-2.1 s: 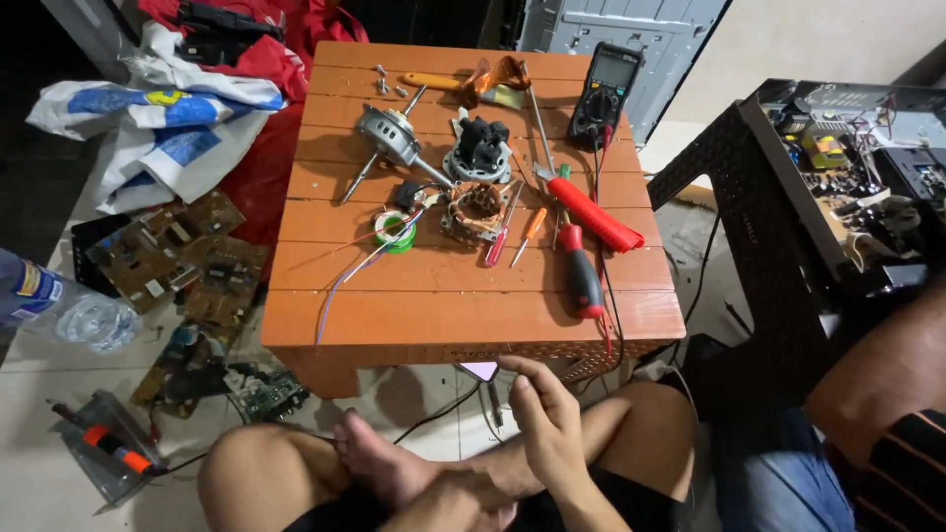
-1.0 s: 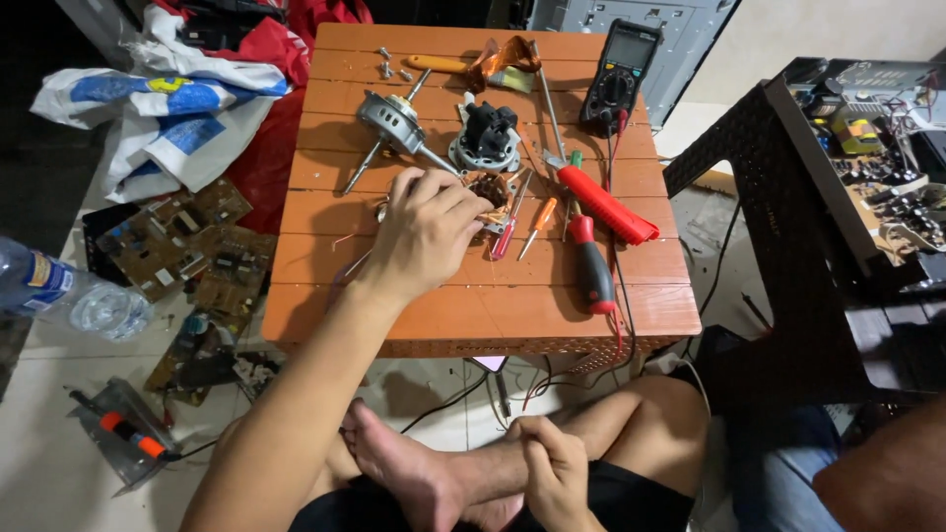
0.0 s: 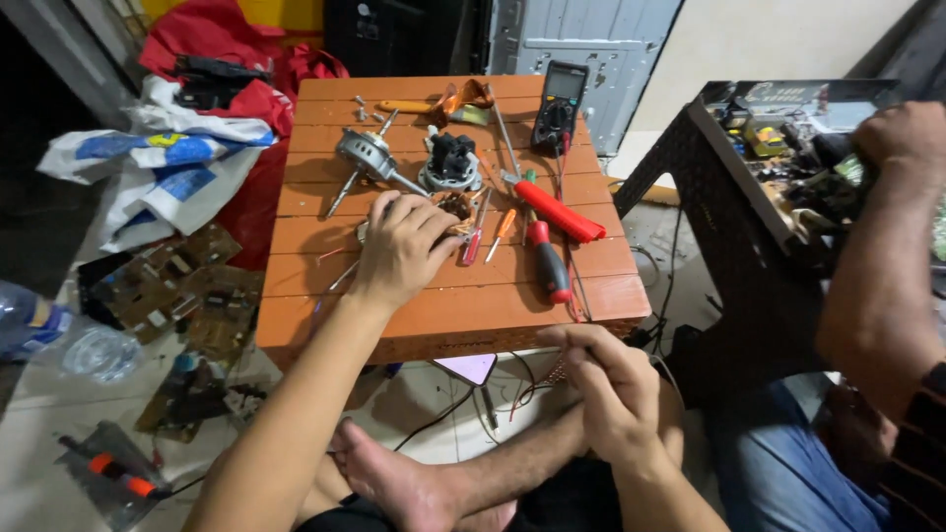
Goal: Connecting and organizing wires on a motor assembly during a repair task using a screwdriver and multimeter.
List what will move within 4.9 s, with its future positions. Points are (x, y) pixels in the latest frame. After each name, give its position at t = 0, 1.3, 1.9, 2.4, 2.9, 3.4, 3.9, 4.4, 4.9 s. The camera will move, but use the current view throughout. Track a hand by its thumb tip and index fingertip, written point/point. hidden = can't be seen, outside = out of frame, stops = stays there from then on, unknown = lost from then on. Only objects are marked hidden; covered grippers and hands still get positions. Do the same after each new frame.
copper-wound motor stator: (455, 210) (446, 219) (416, 218) (415, 214) stops
thin copper wire strand: (525, 325) (470, 412) (467, 186) (434, 156) (436, 168) (442, 167) (440, 168) (410, 197) (421, 196)
left hand: (458, 234)/(456, 221) (448, 231)/(449, 229) (409, 201)/(406, 201) (403, 197)/(397, 202) (421, 205)/(417, 202) (422, 204)/(418, 200) (425, 204)/(421, 199) (416, 204)/(411, 205) (417, 203)/(407, 209)
right hand: (577, 359)/(550, 336) (544, 462)/(499, 433) (549, 146)/(515, 154) (485, 117)/(475, 113) (469, 131)/(460, 126) (474, 129)/(464, 124) (467, 133)/(455, 126) (422, 196)/(410, 187) (430, 187)/(429, 179)

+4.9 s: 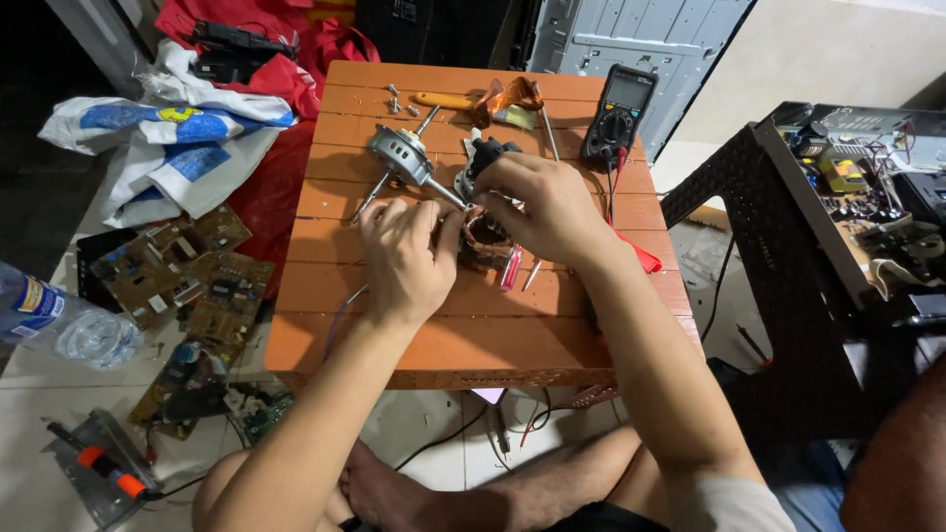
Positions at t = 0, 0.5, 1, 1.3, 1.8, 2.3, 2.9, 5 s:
thin copper wire strand: (470, 205) (484, 203) (490, 210) (489, 210) (488, 210) (492, 211) (488, 223) (407, 408)
left hand: (463, 212)/(452, 218) (459, 212)/(454, 214) (472, 226)/(470, 220) (483, 228)/(473, 219) (476, 223)/(475, 218) (472, 222)/(468, 220) (474, 224)/(466, 225) outside
right hand: (483, 197)/(483, 189) (509, 200)/(511, 195) (512, 209)/(511, 208) (511, 209)/(509, 212) (506, 213)/(508, 217) (517, 211)/(511, 208) (512, 231)/(501, 225) (551, 285)/(531, 254)

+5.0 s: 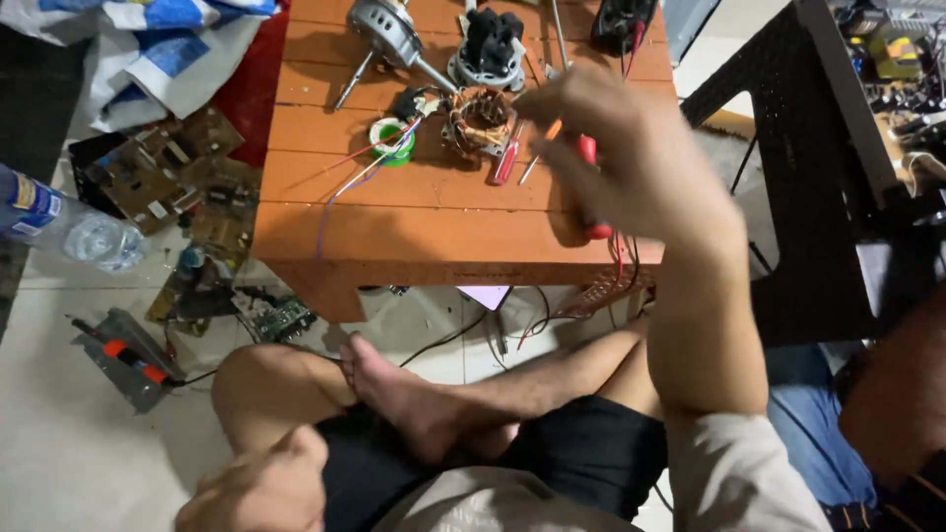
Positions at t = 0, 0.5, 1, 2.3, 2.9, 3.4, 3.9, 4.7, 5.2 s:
copper-wound motor stator: (479, 121) (479, 121) (479, 121) (490, 119) (488, 113) (491, 102) (488, 108) (475, 96) (481, 97)
thin copper wire strand: (399, 296) hidden hidden (488, 89) (502, 97) (577, 43) (538, 101) (493, 74) (473, 84)
right hand: (537, 152)/(515, 113) (472, 304)/(428, 279) (491, 207)/(465, 174) (514, 80)/(488, 90) (524, 68)/(503, 82) outside (682, 84)/(671, 99) (517, 46)/(505, 35) (485, 86)/(482, 80)

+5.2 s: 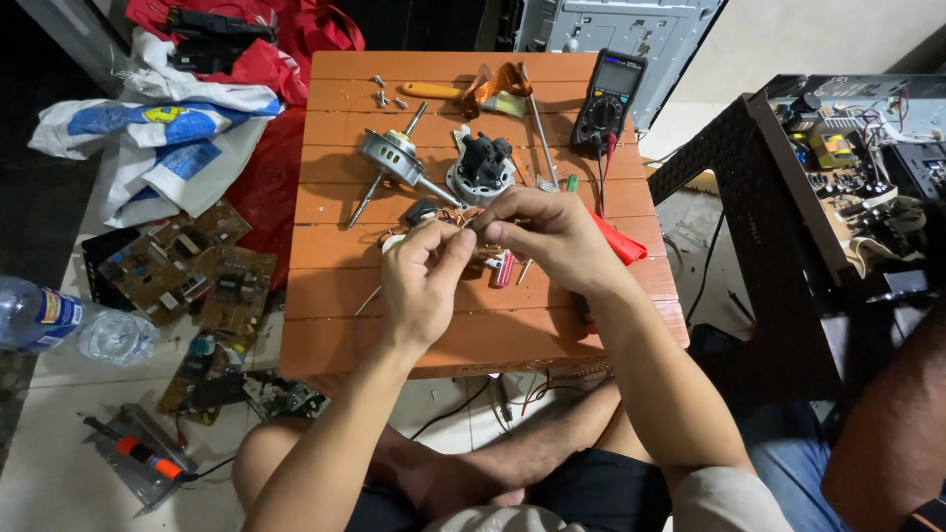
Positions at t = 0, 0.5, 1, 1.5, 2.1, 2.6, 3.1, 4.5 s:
thin copper wire strand: (475, 228) (485, 212) (470, 218) (469, 226) (467, 264) (468, 299) (466, 406) (524, 215)
left hand: (473, 238)/(475, 261) (464, 232)/(462, 237) (449, 233)/(453, 225) (456, 240)/(451, 240) (476, 270)/(454, 276) (470, 350)/(467, 359) outside (479, 257)/(481, 249)
right hand: (485, 228)/(482, 222) (508, 202)/(512, 205) (498, 218)/(499, 212) (484, 232)/(485, 227) (476, 241)/(480, 236) (504, 228)/(502, 227) (472, 389)/(457, 368) (550, 231)/(524, 245)

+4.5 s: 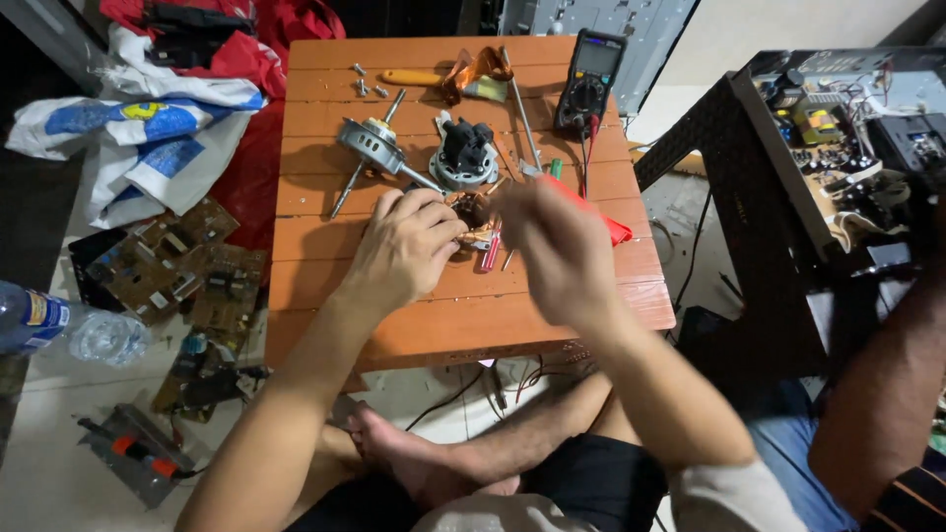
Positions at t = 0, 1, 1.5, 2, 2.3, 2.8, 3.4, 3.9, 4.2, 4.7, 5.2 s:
thin copper wire strand: (489, 194) (460, 60) (517, 85) (529, 91) (536, 94) (478, 157) (454, 189) (444, 196) (450, 189) (463, 190) (462, 196)
left hand: (458, 242)/(459, 234) (448, 235)/(460, 224) (447, 241)/(459, 223) (457, 243)/(461, 230) (457, 244)/(459, 231) (454, 239)/(459, 230) (448, 220)/(444, 202) (440, 203)/(434, 208) (435, 203)/(426, 212) (429, 205)/(418, 214) (448, 211)/(440, 211)
right hand: (516, 209)/(490, 224) (472, 23)/(454, 30) outside outside outside (482, 150)/(486, 136) (454, 186)/(459, 172) (450, 195)/(452, 184) (465, 177)/(464, 168) (494, 171)/(491, 163) (476, 182)/(479, 172)

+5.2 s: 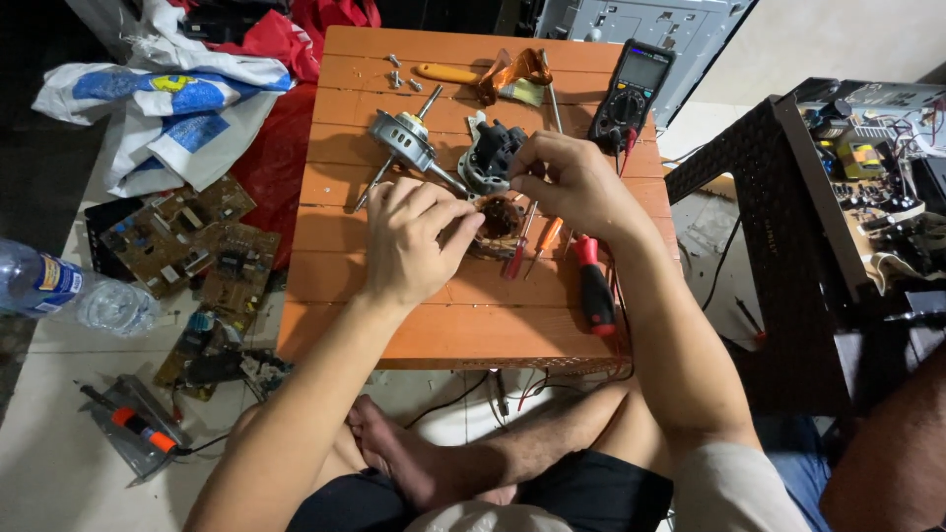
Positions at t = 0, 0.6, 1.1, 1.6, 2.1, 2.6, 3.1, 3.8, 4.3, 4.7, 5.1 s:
thin copper wire strand: (497, 198) (461, 191) (465, 193) (483, 194) (495, 208) (496, 217) (495, 218) (484, 256) (474, 405) hidden hidden
left hand: (481, 213)/(472, 212) (434, 186)/(436, 192) (448, 193)/(449, 197) (456, 198)/(451, 200) (458, 231)/(456, 226) (465, 280)/(463, 280) (467, 280)/(465, 282) (484, 269)/(479, 283) (477, 511)/(473, 521) unknown
right hand: (511, 185)/(516, 175) (478, 194)/(484, 187) (481, 182)/(480, 177) (511, 181)/(512, 182) (510, 203)/(514, 204) (503, 212)/(511, 210) (500, 215)/(509, 213) (492, 222)/(493, 220) (545, 200)/(533, 189) (480, 363)/(473, 343) (504, 332)/(480, 311)

